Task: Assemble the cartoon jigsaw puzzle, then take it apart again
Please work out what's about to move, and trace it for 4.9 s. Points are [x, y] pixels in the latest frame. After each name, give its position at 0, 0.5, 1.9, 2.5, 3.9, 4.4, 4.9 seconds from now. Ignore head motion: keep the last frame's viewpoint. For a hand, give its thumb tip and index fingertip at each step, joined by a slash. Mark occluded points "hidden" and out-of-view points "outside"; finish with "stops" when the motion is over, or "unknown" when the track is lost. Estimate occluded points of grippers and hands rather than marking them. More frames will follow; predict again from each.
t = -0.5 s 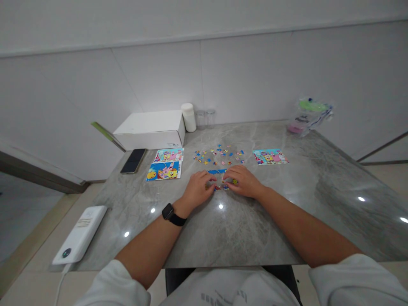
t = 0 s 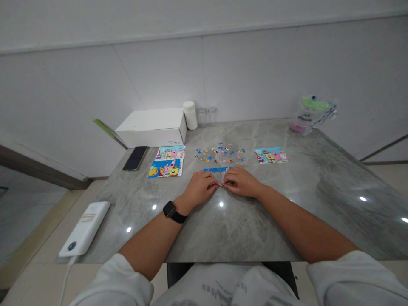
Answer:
left hand: [216, 187]/[218, 187] [219, 189]/[222, 188] [221, 188]/[226, 188] [207, 182]/[208, 168] [208, 187]/[209, 173] [205, 182]/[207, 171] [204, 178]/[205, 172]
right hand: [225, 186]/[224, 186] [224, 188]/[223, 188] [226, 185]/[225, 183] [237, 178]/[234, 171] [235, 182]/[231, 177] [235, 178]/[232, 174] [235, 177]/[232, 175]

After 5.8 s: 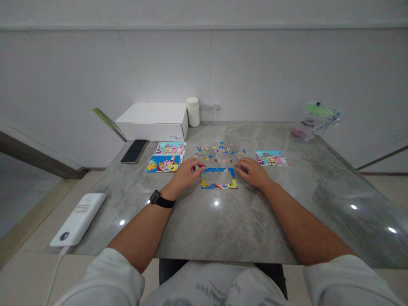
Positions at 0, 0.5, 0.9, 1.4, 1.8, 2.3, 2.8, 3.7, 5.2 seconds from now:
left hand: [205, 168]/[205, 168] [251, 175]/[257, 182] [218, 169]/[216, 168] [192, 159]/[193, 157] [194, 164]/[194, 161] stops
right hand: [237, 169]/[235, 168] [206, 161]/[200, 156] [236, 147]/[235, 136] [247, 159]/[242, 156] [245, 160]/[240, 157] [245, 160]/[239, 157] [246, 161]/[241, 154] [249, 156]/[245, 149] [231, 151]/[229, 150]

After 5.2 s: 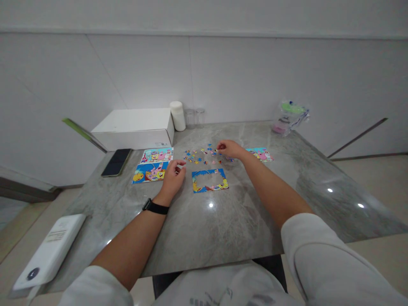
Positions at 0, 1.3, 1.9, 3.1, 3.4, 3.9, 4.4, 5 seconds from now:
small yellow and white jigsaw piece: [217, 150] [217, 171] [221, 178] [221, 184] stops
left hand: [184, 168]/[185, 165] [220, 174]/[215, 176] [219, 193]/[220, 191] [222, 197]/[224, 194] [222, 198]/[224, 194] [222, 198]/[223, 194] [223, 198]/[224, 193] [186, 160]/[188, 161]
right hand: [219, 152]/[217, 151] [217, 172]/[217, 171] [222, 178]/[221, 177] [221, 182]/[221, 181] [221, 182]/[221, 182] [223, 178]/[223, 179] [225, 174]/[224, 174] [225, 169]/[224, 170]

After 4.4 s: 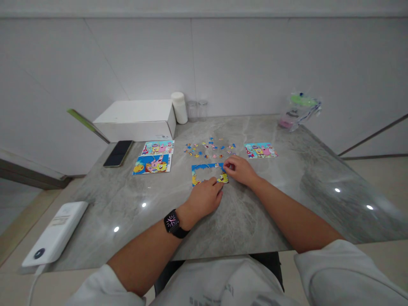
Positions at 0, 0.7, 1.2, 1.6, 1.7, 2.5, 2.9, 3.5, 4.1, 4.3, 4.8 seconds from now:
small yellow patterned jigsaw piece: hidden hidden hidden hidden [205, 146] [213, 148] [229, 158] [225, 164] [216, 171] [216, 173] [218, 176]
left hand: [222, 193]/[223, 188] [186, 153]/[188, 154] [182, 151]/[186, 154] stops
right hand: [225, 168]/[225, 169] [225, 163]/[225, 165] [214, 148]/[213, 148] [205, 146]/[207, 143] [204, 147]/[206, 144] [216, 150]/[214, 150] [229, 161]/[229, 157] [224, 165]/[226, 163] [218, 175]/[217, 171] [218, 174]/[217, 174] [223, 175]/[220, 176]

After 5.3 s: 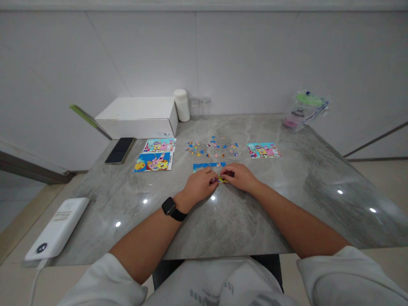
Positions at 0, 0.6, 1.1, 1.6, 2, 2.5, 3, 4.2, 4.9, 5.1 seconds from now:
left hand: [217, 183]/[217, 181] [218, 183]/[218, 180] [214, 180]/[218, 180] [213, 181]/[219, 180] [214, 181]/[219, 181] [191, 153]/[193, 151] [170, 149]/[174, 147] [173, 147]/[178, 147] [175, 147]/[179, 150] [174, 150]/[178, 153]
right hand: [223, 176]/[221, 177] [223, 176]/[221, 176] [229, 175]/[223, 177] [229, 176]/[222, 178] [225, 179]/[222, 179] [226, 169]/[224, 171] [231, 164]/[227, 166] [232, 161]/[229, 163] [243, 153]/[244, 146] [243, 154]/[243, 146]

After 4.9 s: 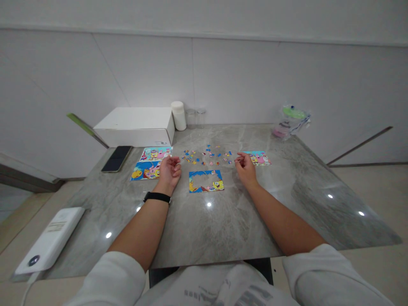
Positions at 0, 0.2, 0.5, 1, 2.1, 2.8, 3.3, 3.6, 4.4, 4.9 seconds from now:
small blue jigsaw piece: hidden hidden hidden hidden [193, 160] [193, 162] [203, 169] [201, 172] [204, 166] [200, 171]
left hand: [172, 157]/[176, 159] [171, 159]/[175, 162] [164, 174]/[167, 177] [163, 168]/[167, 172] [192, 163]/[194, 161] [193, 164]/[193, 164] [201, 172]/[201, 169] [203, 174]/[197, 168] [195, 166]/[195, 164] [197, 172]/[197, 172]
right hand: [236, 161]/[237, 155] [236, 163]/[236, 155] [237, 162]/[236, 155] [237, 162]/[237, 155] [241, 167]/[234, 163] [240, 168]/[234, 164] [208, 175]/[205, 167] [202, 174]/[203, 173] [206, 167]/[208, 166] [203, 171]/[205, 171]

